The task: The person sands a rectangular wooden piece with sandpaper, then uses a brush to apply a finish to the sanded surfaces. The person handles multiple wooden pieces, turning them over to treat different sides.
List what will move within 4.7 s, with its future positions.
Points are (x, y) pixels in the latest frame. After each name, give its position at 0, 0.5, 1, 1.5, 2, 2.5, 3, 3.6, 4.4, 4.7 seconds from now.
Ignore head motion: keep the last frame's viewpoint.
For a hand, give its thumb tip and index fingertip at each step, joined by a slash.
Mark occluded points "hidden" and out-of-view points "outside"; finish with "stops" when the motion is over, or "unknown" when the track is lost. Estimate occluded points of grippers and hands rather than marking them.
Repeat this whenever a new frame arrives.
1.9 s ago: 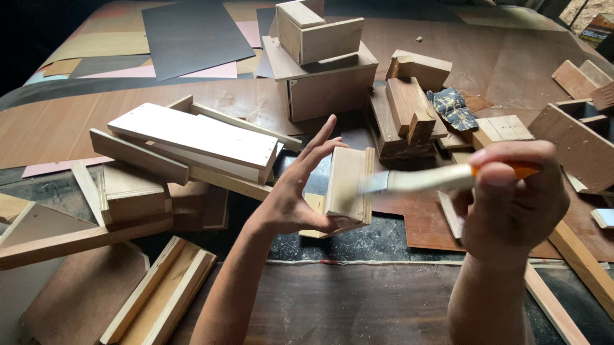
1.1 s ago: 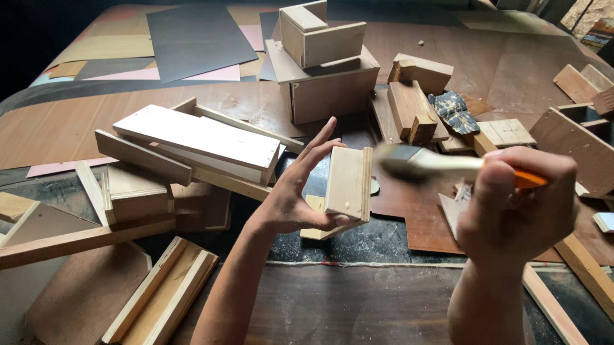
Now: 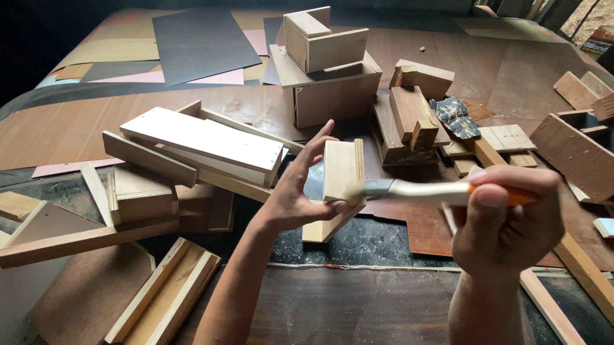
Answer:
paintbrush with orange-tipped handle: (436, 192) (430, 189) (429, 188) (424, 176) (386, 154) (361, 147) (363, 139) (350, 154) (344, 179) (372, 195)
pale plywood piece with two end blocks: (341, 190) (335, 188) (329, 187) (318, 184) (315, 191) (311, 191) (311, 190) (309, 188) (311, 188) (315, 193)
left hand: (346, 212)/(336, 133) (341, 201)/(318, 123) (336, 194)/(316, 123) (314, 192)/(313, 144) (308, 185)/(307, 136) (291, 176)/(289, 131) (293, 174)/(290, 132) (293, 173)/(290, 131) (292, 162)/(283, 129) (289, 142)/(275, 130)
right hand: (494, 187)/(492, 182) (480, 175)/(481, 173) (475, 188)/(482, 173) (463, 171)/(461, 160) (437, 135)/(428, 133) (403, 114)/(393, 119) (379, 117)/(376, 122) (365, 129)/(359, 132) (343, 158)/(345, 164) (387, 171)/(382, 178)

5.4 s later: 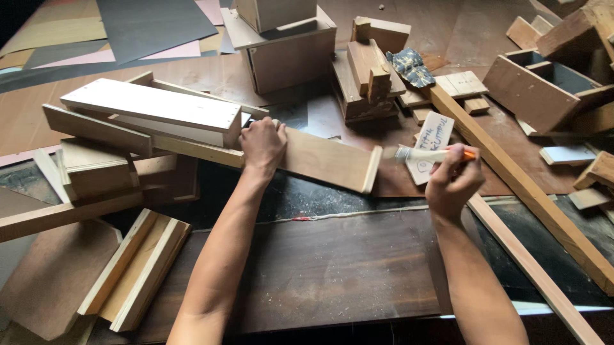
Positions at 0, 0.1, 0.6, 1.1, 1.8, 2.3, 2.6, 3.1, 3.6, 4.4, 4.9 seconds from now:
paintbrush with orange-tipped handle: (427, 155) (426, 169) (427, 149) (412, 164) (420, 154) (420, 154) (420, 167) (367, 149) (361, 134) (340, 142) (333, 144)
left hand: (285, 124)/(273, 130) (283, 127)/(270, 132) (280, 128)/(269, 133) (280, 129)/(269, 133) (279, 129)/(268, 134) (278, 128)/(268, 133) (279, 127)/(268, 132) (262, 118)/(269, 113) (251, 114)/(259, 107) (254, 112)/(269, 110) (256, 113)/(271, 111)
right hand: (455, 146)/(445, 154) (460, 143)/(446, 156) (455, 143)/(438, 153) (438, 144)/(426, 155) (449, 141)/(435, 152) (456, 138)/(440, 150) (453, 143)/(437, 156) (364, 116)/(368, 124) (335, 106)/(346, 115) (321, 127)/(338, 136) (329, 126)/(344, 136)

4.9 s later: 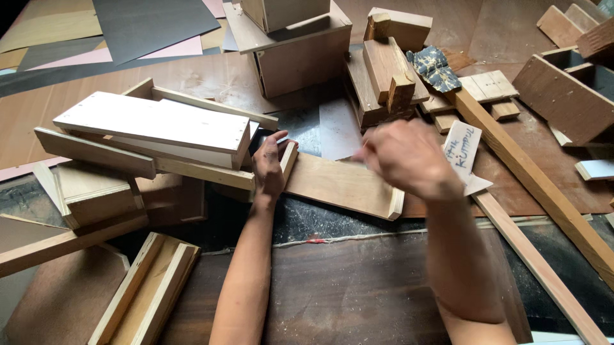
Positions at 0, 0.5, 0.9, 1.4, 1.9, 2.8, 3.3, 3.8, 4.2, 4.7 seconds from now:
paintbrush with orange-tipped handle: (357, 178) (349, 181) (342, 183) (329, 159) (358, 141) (371, 162) (377, 174) stops
pale plywood piece with two end blocks: (340, 185) (340, 186) (339, 189) (335, 189) (343, 194) (276, 180) (98, 200) (106, 206) (121, 173) (121, 173)
left hand: (271, 139)/(285, 132) (273, 141)/(287, 135) (274, 140)/(289, 134) (270, 142)/(289, 136) (286, 157)/(304, 149) (140, 197)/(175, 173) (18, 207)/(18, 178) (58, 209)/outside (241, 258)/(211, 223) (449, 221)/(440, 165)
right hand: (352, 159)/(368, 167) (349, 167)/(370, 185) (341, 162)/(357, 174) (318, 158)/(334, 160) (351, 142)/(354, 134) (348, 187)/(351, 169) (180, 246)/(187, 185) (202, 271)/(195, 225) (295, 299)/(287, 250) (510, 239)/(526, 194)

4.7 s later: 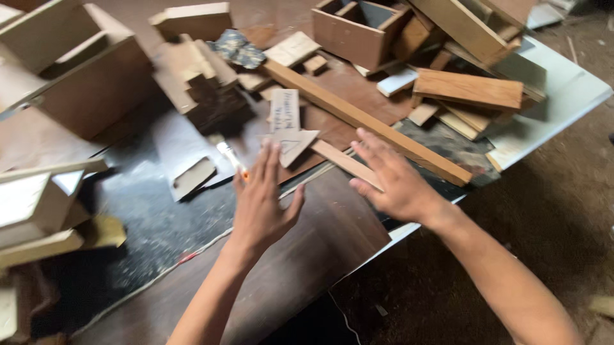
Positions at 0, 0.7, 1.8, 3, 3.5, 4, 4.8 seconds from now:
paintbrush with orange-tipped handle: (233, 160) (233, 160) (233, 160) (259, 141) (250, 146) (206, 177) (167, 220)
reddish-brown wooden piece with two end blocks: (467, 89) (467, 89) (349, 125) (217, 230) (225, 227) (243, 201) (250, 209)
left hand: (301, 188)/(273, 143) (449, 118)/(427, 80) (306, 144)/(296, 112) (192, 280)/(150, 249) (185, 273)/(156, 248) (200, 234)/(176, 193) (209, 241)/(182, 211)
right hand: (353, 184)/(354, 143) (524, 119)/(568, 105) (377, 181)/(404, 152) (258, 175)/(264, 164) (256, 149)/(261, 135) (177, 174)/(191, 166) (148, 219)/(169, 200)

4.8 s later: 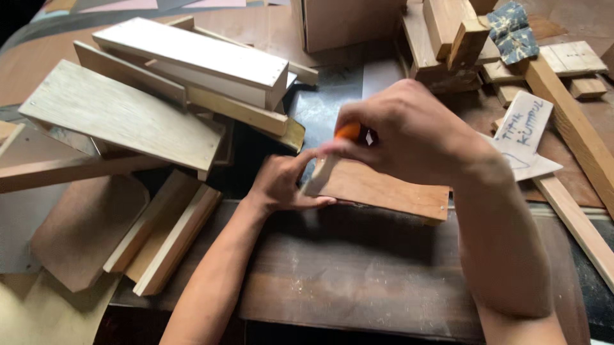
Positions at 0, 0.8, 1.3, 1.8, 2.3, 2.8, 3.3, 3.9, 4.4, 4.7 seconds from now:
paintbrush with orange-tipped handle: (329, 163) (320, 191) (316, 161) (288, 192) (307, 148) (320, 170) (310, 172) (307, 193) (317, 170) (320, 187)
left hand: (332, 202)/(320, 156) (330, 206)/(319, 155) (330, 205)/(320, 154) (329, 207)/(324, 159) (326, 203)/(320, 149) (327, 207)/(314, 160) (327, 212)/(312, 162) (326, 214)/(314, 161) (328, 210)/(313, 160) (327, 208)/(314, 158)
right hand: (322, 153)/(349, 143) (326, 156)/(359, 158) (322, 157)/(353, 150) (312, 191)/(306, 183) (309, 131)/(323, 125) (316, 152)/(320, 152) (310, 144)/(320, 145) (308, 173)/(317, 173) (314, 152)/(327, 154) (317, 176)/(328, 167)

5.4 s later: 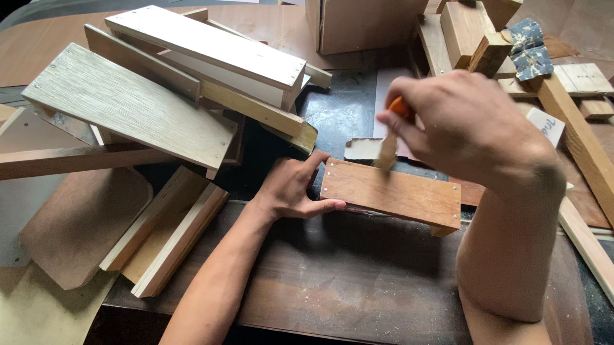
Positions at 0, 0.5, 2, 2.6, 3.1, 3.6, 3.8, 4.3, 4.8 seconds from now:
paintbrush with orange-tipped handle: (390, 141) (397, 139) (467, 133) (449, 164) (420, 137) (432, 123) (461, 129) (349, 137) (336, 138)
reddish-brown wooden piece with two end blocks: (390, 194) (388, 190) (387, 188) (386, 186) (390, 174) (386, 171) (386, 167) (383, 167) (373, 165)
left hand: (343, 210)/(329, 162) (342, 201)/(326, 158) (340, 200)/(324, 158) (340, 194)/(323, 157) (339, 174)/(331, 138) (351, 201)/(324, 155) (348, 185)/(323, 153) (349, 188)/(323, 152) (349, 188)/(321, 158)
right hand: (381, 124)/(396, 122) (389, 117)/(406, 117) (457, 99)/(482, 104) (446, 129)/(464, 130) (416, 117)/(432, 114) (438, 93)/(453, 92) (464, 79)/(495, 98) (343, 106)/(358, 114) (339, 99)/(354, 107)

